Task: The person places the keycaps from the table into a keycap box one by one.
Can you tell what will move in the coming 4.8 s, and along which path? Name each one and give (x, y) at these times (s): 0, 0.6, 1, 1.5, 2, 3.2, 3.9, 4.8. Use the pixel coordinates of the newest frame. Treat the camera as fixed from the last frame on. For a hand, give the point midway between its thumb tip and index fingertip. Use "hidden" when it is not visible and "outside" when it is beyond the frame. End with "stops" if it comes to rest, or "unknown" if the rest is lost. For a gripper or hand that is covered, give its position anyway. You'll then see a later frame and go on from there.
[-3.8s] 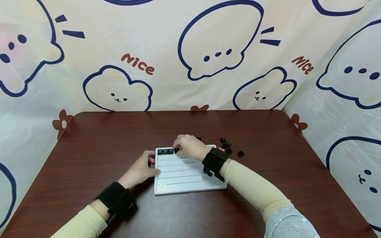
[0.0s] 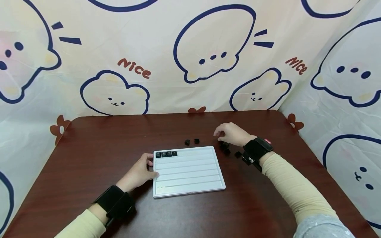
black keycap: (221, 141) (220, 140) (220, 140) (220, 141) (220, 140) (206, 143) (189, 148) (180, 152)
right hand: (223, 138) (225, 140) (225, 141) (225, 141) (225, 141) (211, 146) (194, 150) (184, 154)

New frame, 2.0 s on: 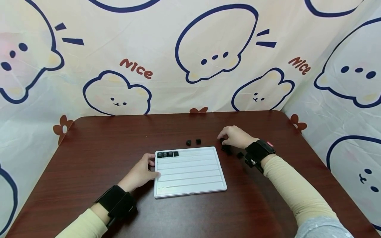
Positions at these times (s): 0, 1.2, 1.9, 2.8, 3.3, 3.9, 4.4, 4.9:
black keycap: (222, 140) (208, 144) (191, 148) (181, 153) stops
right hand: (227, 141) (212, 146) (195, 150) (186, 154) (186, 154) (188, 154) (189, 154) (196, 151)

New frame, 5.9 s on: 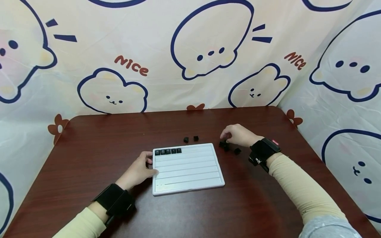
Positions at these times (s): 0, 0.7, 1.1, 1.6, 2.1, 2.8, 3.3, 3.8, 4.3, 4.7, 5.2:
black keycap: (225, 142) (225, 141) (226, 141) (226, 140) (223, 136) (208, 139) (196, 142) (188, 146) (184, 149) stops
right hand: (230, 140) (229, 141) (232, 141) (232, 142) (230, 138) (213, 140) (202, 143) (194, 147) (190, 150) stops

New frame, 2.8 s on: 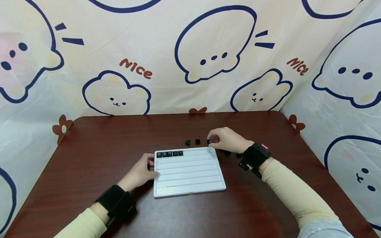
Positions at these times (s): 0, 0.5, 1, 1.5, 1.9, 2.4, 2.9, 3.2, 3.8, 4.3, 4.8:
black keycap: (210, 141) (198, 145) (190, 148) (186, 151) stops
right hand: (215, 144) (204, 146) (195, 150) (192, 153) (191, 153) (192, 154) (192, 154) (192, 153) (194, 153) (207, 140) (224, 143)

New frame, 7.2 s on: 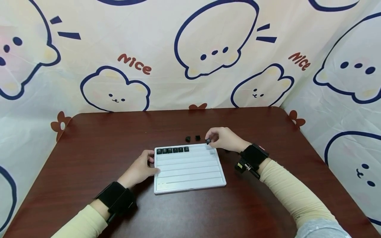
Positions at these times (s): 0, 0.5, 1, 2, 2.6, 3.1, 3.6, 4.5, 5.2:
black keycap: (208, 141) (198, 144) (193, 146) stops
right hand: (214, 143) (204, 145) (199, 148) (198, 150) (199, 149) (199, 149) (210, 143) (232, 149) (233, 149)

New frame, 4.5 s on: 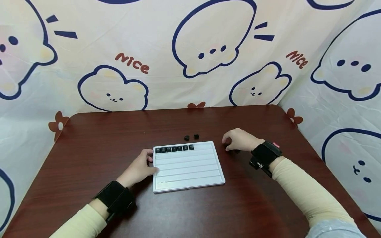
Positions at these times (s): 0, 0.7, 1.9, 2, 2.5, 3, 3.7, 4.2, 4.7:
black keycap: (226, 147) (226, 146) (217, 140) (216, 139) (210, 140) (205, 141) (200, 143) (197, 146) (196, 146)
right hand: (231, 147) (231, 148) (223, 141) (222, 141) (215, 142) (210, 143) (205, 146) (203, 149) (202, 149)

